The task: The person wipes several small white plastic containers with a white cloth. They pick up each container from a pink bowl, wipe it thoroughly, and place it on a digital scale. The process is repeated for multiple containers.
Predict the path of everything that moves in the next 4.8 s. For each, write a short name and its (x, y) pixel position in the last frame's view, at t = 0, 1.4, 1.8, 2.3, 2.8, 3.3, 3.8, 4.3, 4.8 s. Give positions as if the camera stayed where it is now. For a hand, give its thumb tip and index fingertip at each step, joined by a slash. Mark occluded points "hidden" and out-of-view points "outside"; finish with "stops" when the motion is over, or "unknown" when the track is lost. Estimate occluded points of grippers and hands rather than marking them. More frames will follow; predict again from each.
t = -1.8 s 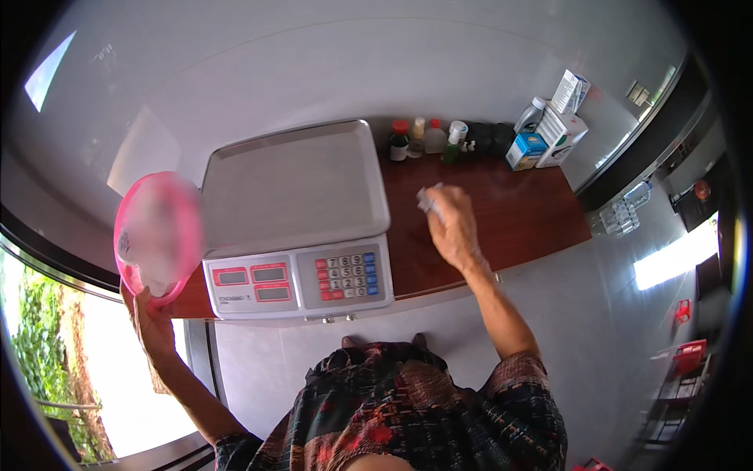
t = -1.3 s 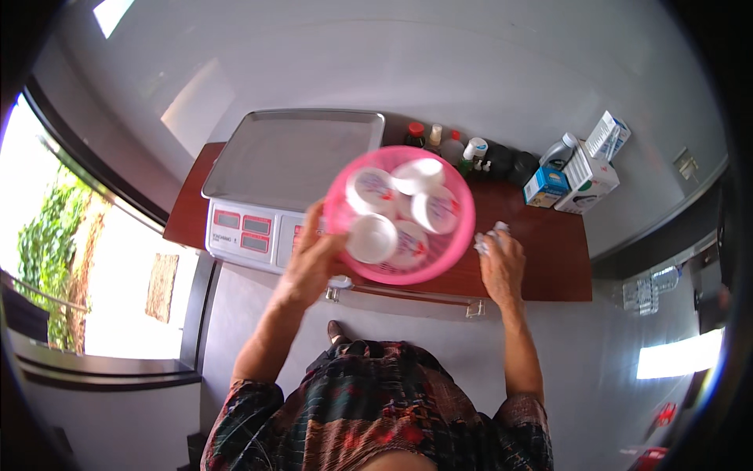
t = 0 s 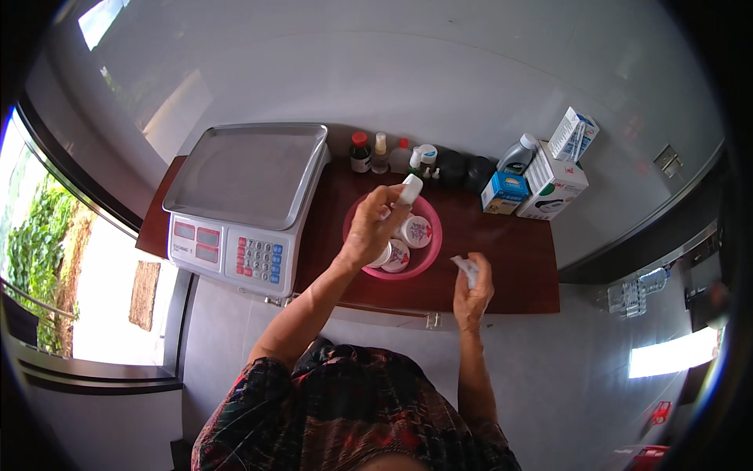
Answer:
white cloth: (467, 270) (423, 261) (413, 287) (346, 272) (363, 259) (340, 272) (376, 255) (384, 249) (371, 270)
small round white plastic container: (409, 190) (388, 276) (382, 293) (339, 277) (356, 264) (356, 265) (356, 267) (352, 258) (354, 252)
left hand: (411, 209)/(410, 202) (375, 296)/(379, 288) (363, 307)/(373, 299) (327, 290)/(335, 282) (348, 274)/(352, 265) (361, 276)/(360, 271) (361, 286)/(354, 274) (359, 272)/(360, 261) (341, 246)/(365, 243)
right hand: (463, 270)/(472, 256) (411, 260)/(426, 247) (414, 285)/(425, 271) (348, 270)/(353, 254) (361, 264)/(354, 250) (332, 288)/(328, 273) (369, 252)/(375, 230) (380, 240)/(390, 223) (360, 275)/(371, 261)

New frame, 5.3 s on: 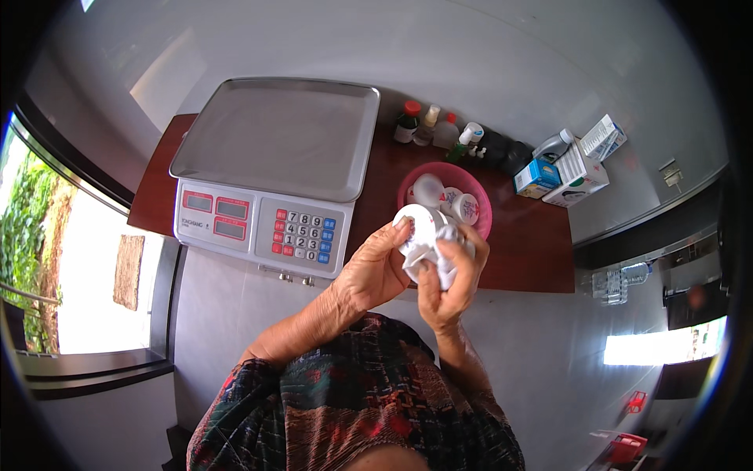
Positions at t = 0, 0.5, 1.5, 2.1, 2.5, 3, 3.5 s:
white cloth: (437, 254) (462, 227) (443, 254) (450, 250) (467, 229) (471, 238) (438, 234)
small round white plastic container: (414, 227) (436, 252) (434, 229) (435, 233) (439, 247) (434, 238) (423, 227)
left hand: (399, 220)/(425, 218) (423, 244)/(435, 240) (410, 221)/(433, 219) (416, 223)/(437, 221) (431, 240)/(441, 227) (435, 252)/(428, 229) (423, 255)/(405, 206)
right hand: (426, 258)/(444, 240) (457, 224)/(460, 209) (421, 255)/(442, 238) (419, 251)/(444, 226) (456, 224)/(459, 214) (475, 220)/(474, 214) (422, 240)/(434, 214)

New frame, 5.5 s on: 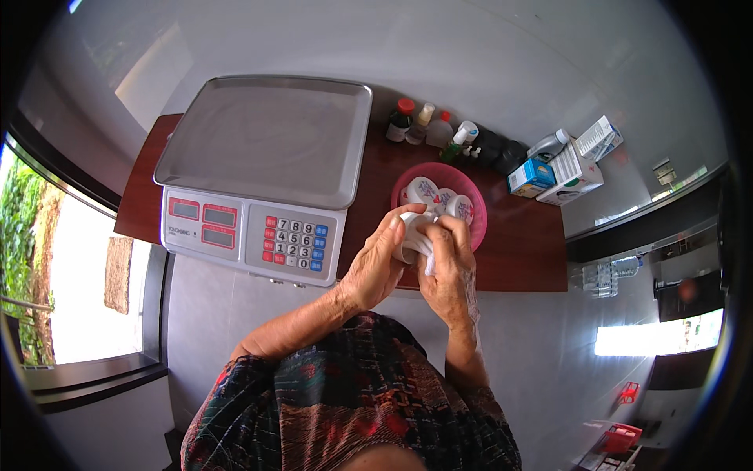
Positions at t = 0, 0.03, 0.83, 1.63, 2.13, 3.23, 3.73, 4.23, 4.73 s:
white cloth: (420, 240) (419, 240) (422, 278) (424, 234) (439, 264) (400, 268) (407, 250) (445, 260) (447, 219)
small round white plastic container: (412, 228) (411, 228) (415, 238) (414, 236) (414, 244) (412, 239) (410, 230) (411, 268) (420, 230)
left hand: (395, 218)/(424, 209) (396, 220)/(423, 210) (394, 222)/(425, 214) (400, 227)/(427, 215) (400, 229)/(423, 213) (403, 230)/(419, 231) (403, 223)/(412, 219) (419, 242)/(430, 235) (422, 244)/(420, 239)
right hand: (425, 251)/(425, 225) (425, 252)/(424, 228) (417, 275)/(411, 258) (422, 258)/(416, 235) (431, 270)/(438, 247) (399, 287)/(404, 269) (407, 267)/(413, 243) (436, 264)/(436, 241) (442, 227)/(451, 204)

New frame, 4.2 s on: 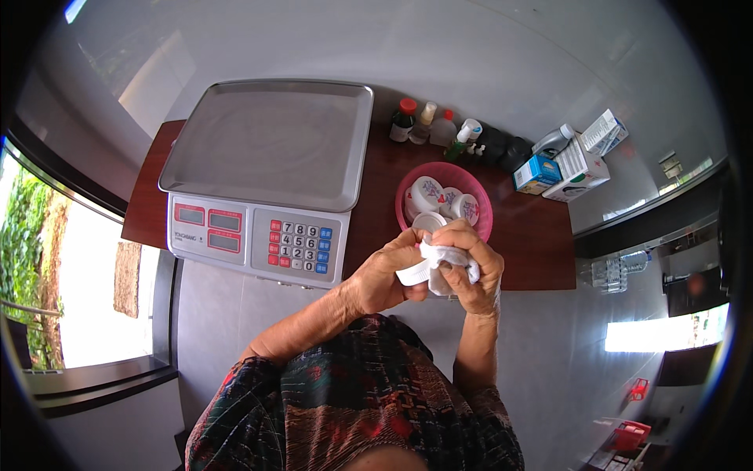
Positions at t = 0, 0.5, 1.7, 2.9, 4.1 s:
white cloth: (448, 261) (450, 219) (438, 222) (486, 243) (500, 253)
small round white plastic container: (415, 270) (423, 231) (421, 231) (331, 103) (330, 101)
left hand: (423, 243)/(434, 235) (426, 245)/(424, 240) (411, 229)/(417, 240) (329, 120)/(332, 107) (440, 250)/(435, 236)
right hand: (440, 265)/(439, 242) (446, 227)/(454, 205) (437, 229)/(438, 201) (489, 242)/(495, 223) (504, 250)/(507, 235)

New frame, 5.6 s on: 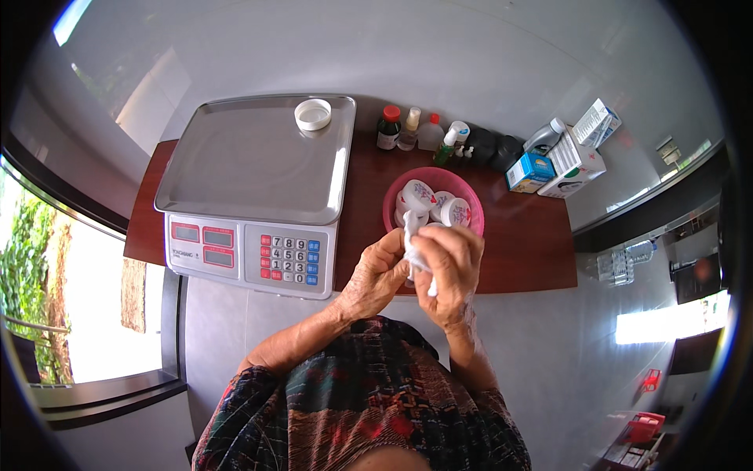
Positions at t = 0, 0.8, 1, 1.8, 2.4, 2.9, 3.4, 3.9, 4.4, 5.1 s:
white cloth: (416, 247) (458, 239) (443, 247) (447, 263) (439, 274) (465, 249) (414, 270) (440, 255) (436, 255) (440, 279)
small round white plastic container: (409, 256) (430, 249) (422, 242) (420, 269) (413, 266) (411, 249) (410, 241) (409, 256) (405, 265) (417, 262)
left hand: (420, 253)/(422, 253) (412, 244)/(423, 236) (402, 234)/(415, 232) (424, 283)/(425, 268) (417, 279)/(420, 263) (399, 250)/(404, 242) (394, 245)/(401, 239) (404, 267)/(407, 250) (409, 267)/(410, 258) (400, 257)/(414, 252)
right hand: (420, 256)/(423, 235) (455, 229)/(456, 219) (418, 257)/(451, 219) (430, 250)/(433, 240) (429, 267)/(435, 245) (471, 237)/(475, 217) (403, 275)/(402, 266) (429, 243)/(439, 216) (432, 243)/(435, 220) (444, 261)/(446, 245)

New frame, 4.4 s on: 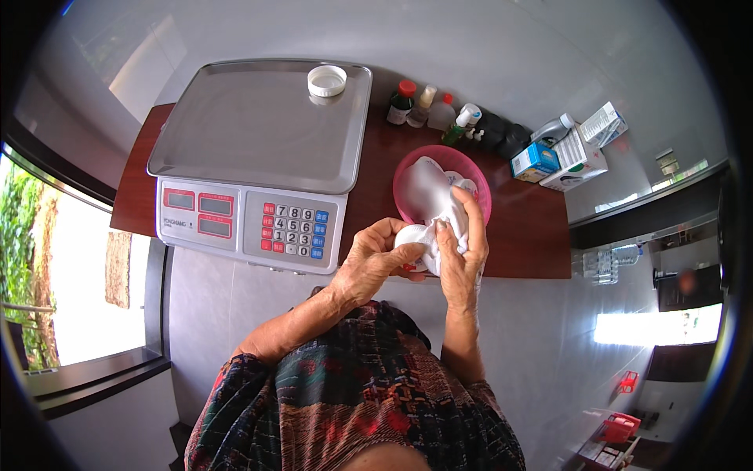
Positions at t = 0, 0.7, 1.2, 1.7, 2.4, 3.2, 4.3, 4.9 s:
white cloth: (448, 234) (449, 259) (446, 251) (437, 251) (428, 258) (452, 284) (440, 230) (443, 216)
small round white plastic container: (414, 243) (428, 240) (415, 247) (407, 251) (407, 251) (420, 266) (418, 226) (422, 234)
left hand: (420, 245)/(420, 235) (413, 233)/(426, 230) (418, 263)/(414, 247) (410, 263)/(405, 251) (416, 264)/(407, 253) (412, 277)/(432, 253) (399, 220)/(403, 227) (399, 221)/(410, 230)
right hand: (444, 222)/(449, 199) (456, 241)/(456, 225) (430, 240)/(435, 229) (424, 235)/(427, 233) (415, 248)/(423, 230) (435, 282)/(435, 242) (410, 234)/(444, 201) (429, 209)/(441, 202)

